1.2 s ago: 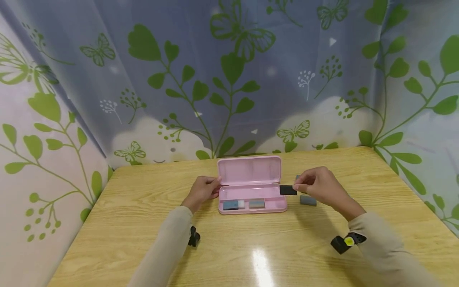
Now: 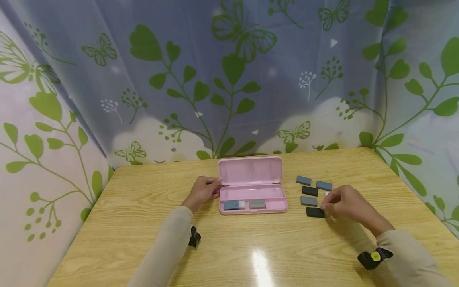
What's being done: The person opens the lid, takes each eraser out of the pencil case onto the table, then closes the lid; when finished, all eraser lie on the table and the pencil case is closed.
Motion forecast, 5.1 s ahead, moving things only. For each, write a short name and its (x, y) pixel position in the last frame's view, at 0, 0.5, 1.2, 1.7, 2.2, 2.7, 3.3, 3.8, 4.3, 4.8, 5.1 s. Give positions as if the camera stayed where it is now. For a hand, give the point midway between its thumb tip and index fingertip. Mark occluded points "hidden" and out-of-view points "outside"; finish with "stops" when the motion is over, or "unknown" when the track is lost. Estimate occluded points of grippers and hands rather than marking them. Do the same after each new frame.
blue eraser: (231, 205) (231, 205) (231, 205) (231, 205) (231, 206) (237, 205) (278, 193) (323, 195) (340, 209) stops
right hand: (317, 205) (286, 199) (243, 200) (236, 202) (237, 202) (242, 199) (282, 189) (323, 193) (342, 204) (335, 199) (310, 196)

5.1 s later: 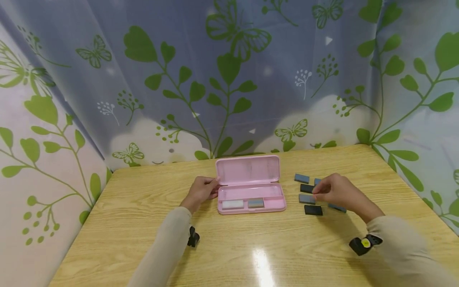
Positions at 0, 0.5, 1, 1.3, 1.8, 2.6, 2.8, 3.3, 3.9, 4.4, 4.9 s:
gray eraser: (255, 203) (255, 203) (255, 203) (255, 203) (255, 200) (312, 197) (324, 202) (336, 214) stops
right hand: (308, 194) (268, 197) (258, 201) (259, 200) (259, 199) (313, 197) (325, 203) (336, 213) (300, 203) (265, 201) (245, 200)

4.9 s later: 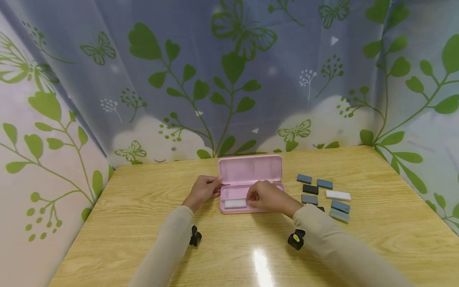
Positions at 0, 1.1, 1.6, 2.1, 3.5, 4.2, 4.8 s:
long white eraser: (235, 203) (235, 203) (234, 204) (236, 204) (264, 197) (309, 216) (313, 224)
right hand: (248, 200) (246, 201) (247, 199) (245, 202) (274, 195) (317, 212) (319, 218)

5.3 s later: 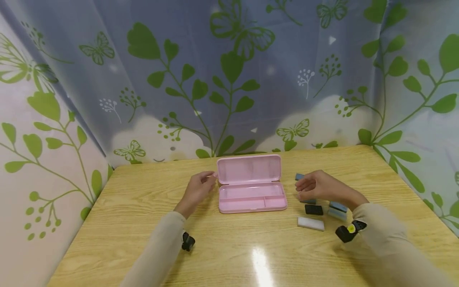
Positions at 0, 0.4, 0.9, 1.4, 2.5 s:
pink pencil case: (250, 183) (250, 183) (251, 185) (250, 191) (252, 195)
left hand: (217, 172) (217, 163) (218, 163) (218, 171) (230, 194)
right hand: (292, 189) (279, 170) (279, 163) (279, 171) (274, 190)

